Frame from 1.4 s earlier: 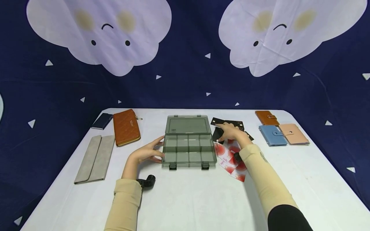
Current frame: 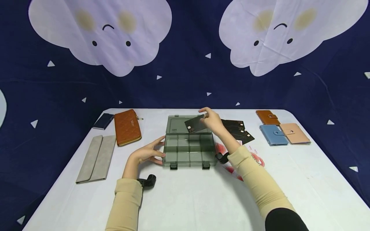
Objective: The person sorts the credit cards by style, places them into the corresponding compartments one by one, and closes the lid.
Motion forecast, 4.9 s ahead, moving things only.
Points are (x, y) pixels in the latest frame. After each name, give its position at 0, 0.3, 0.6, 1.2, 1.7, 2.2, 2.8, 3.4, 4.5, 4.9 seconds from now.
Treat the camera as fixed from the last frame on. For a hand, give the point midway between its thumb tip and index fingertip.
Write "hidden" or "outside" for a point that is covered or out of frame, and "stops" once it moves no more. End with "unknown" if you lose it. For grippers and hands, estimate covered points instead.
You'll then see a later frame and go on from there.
black credit card: (196, 124) (185, 133) (180, 138) (177, 141) (176, 142) (177, 145) stops
black credit card: (235, 130) (235, 130) (235, 130) (235, 130) (235, 130) (235, 130) (235, 130) (233, 130) (226, 127) (214, 124)
right hand: (200, 116) (189, 126) (186, 132) (184, 138) (183, 140) (189, 134) (220, 124) (229, 129) (223, 118) (218, 115)

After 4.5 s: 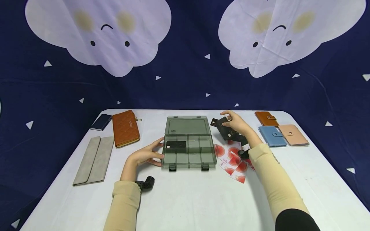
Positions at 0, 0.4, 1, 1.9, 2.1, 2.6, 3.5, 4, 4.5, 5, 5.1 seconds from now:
black credit card: (225, 128) (214, 126) (202, 136) (200, 143) (199, 145) stops
black credit card: (217, 123) (217, 123) (217, 123) (217, 123) (217, 123) (219, 124) (219, 130) (221, 129) (209, 121) (185, 133) (183, 137)
right hand: (222, 119) (217, 116) (205, 131) (203, 141) (204, 140) (221, 124) (223, 131) (225, 126) (214, 117) (192, 128) (190, 132)

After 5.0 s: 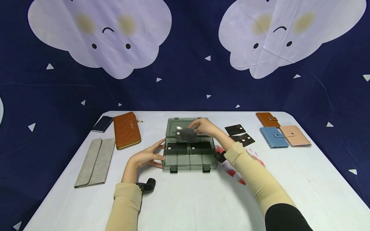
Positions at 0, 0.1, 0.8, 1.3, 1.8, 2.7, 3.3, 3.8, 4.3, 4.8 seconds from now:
black credit card: (186, 134) (184, 138) (178, 145) stops
black credit card: (236, 139) (236, 139) (236, 139) (236, 139) (236, 139) (239, 144) (239, 144) (234, 130) (222, 125) (206, 134)
right hand: (193, 130) (191, 133) (187, 142) (189, 140) (219, 130) (236, 145) (234, 144) (232, 126) (229, 120) (210, 130)

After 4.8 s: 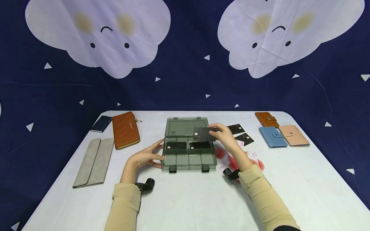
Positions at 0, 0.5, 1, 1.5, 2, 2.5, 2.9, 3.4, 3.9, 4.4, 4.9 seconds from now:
black credit card: (205, 134) (199, 145) (200, 144) (199, 147) stops
black credit card: (235, 129) (235, 129) (235, 129) (235, 129) (232, 128) (223, 131) (222, 132) (222, 132) (221, 127) (203, 121) (181, 137)
right hand: (209, 129) (204, 140) (206, 140) (218, 127) (226, 132) (224, 132) (225, 137) (228, 136) (227, 126) (209, 119) (188, 132)

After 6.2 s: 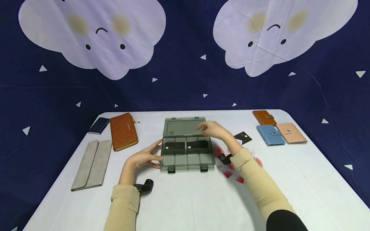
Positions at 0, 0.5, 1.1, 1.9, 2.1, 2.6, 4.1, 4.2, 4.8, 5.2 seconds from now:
black credit card: (243, 138) (241, 139) (234, 136) (231, 128) (230, 125) (216, 121) (198, 146) stops
red and white card: (233, 146) (233, 146) (233, 146) (233, 146) (233, 146) (233, 146) (233, 146) (233, 146) (232, 142) (228, 134)
right hand: (199, 132) (233, 135) (237, 137) (233, 124) (233, 120) (219, 115) (213, 135) (219, 136) (235, 141) (233, 132)

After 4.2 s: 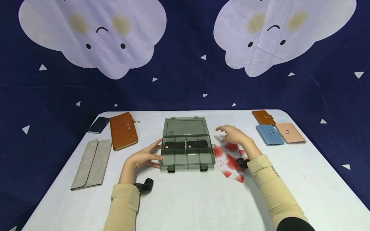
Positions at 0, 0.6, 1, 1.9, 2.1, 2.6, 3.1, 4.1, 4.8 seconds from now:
red and white card: (232, 146) (232, 141) (228, 133) (183, 145) (178, 153) (174, 159) stops
red and white card: (219, 155) (219, 155) (219, 155) (219, 155) (219, 155) (219, 155) (219, 155) (220, 153) (227, 143)
right hand: (219, 136) (234, 141) (233, 131) (190, 141) (185, 149) (182, 154) (187, 151) (225, 154) (234, 141)

